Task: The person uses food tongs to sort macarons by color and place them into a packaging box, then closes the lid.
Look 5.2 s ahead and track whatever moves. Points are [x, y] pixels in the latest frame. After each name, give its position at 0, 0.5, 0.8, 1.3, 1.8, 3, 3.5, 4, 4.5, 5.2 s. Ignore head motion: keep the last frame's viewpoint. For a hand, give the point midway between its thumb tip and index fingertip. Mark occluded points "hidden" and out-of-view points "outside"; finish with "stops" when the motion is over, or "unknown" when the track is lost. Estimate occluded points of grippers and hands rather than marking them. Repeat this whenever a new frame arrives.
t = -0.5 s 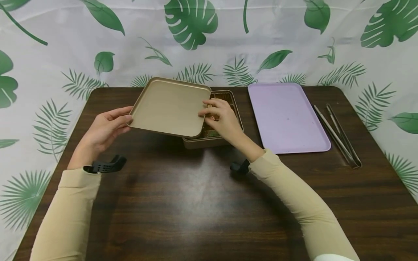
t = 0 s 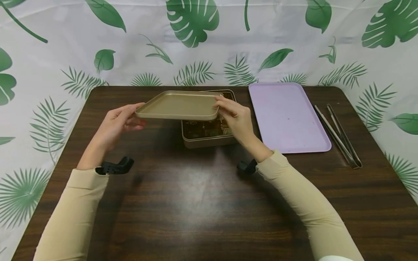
gold square tin lid: [179, 106] [186, 103] [188, 94] [192, 86] [193, 91] [201, 98] [207, 104] [208, 111] stops
left hand: [144, 105] [157, 106] [160, 101] [153, 92] [157, 90] [182, 103] [194, 121] [196, 125] [198, 125] [199, 123]
right hand: [217, 107] [226, 96] [229, 93] [231, 89] [236, 83] [228, 99] [227, 106] [226, 118] unknown

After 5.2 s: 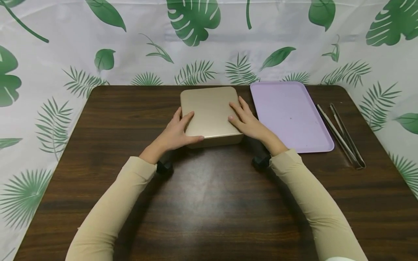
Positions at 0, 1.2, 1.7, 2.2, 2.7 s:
left hand: [200, 123] [196, 114] [197, 114] unknown

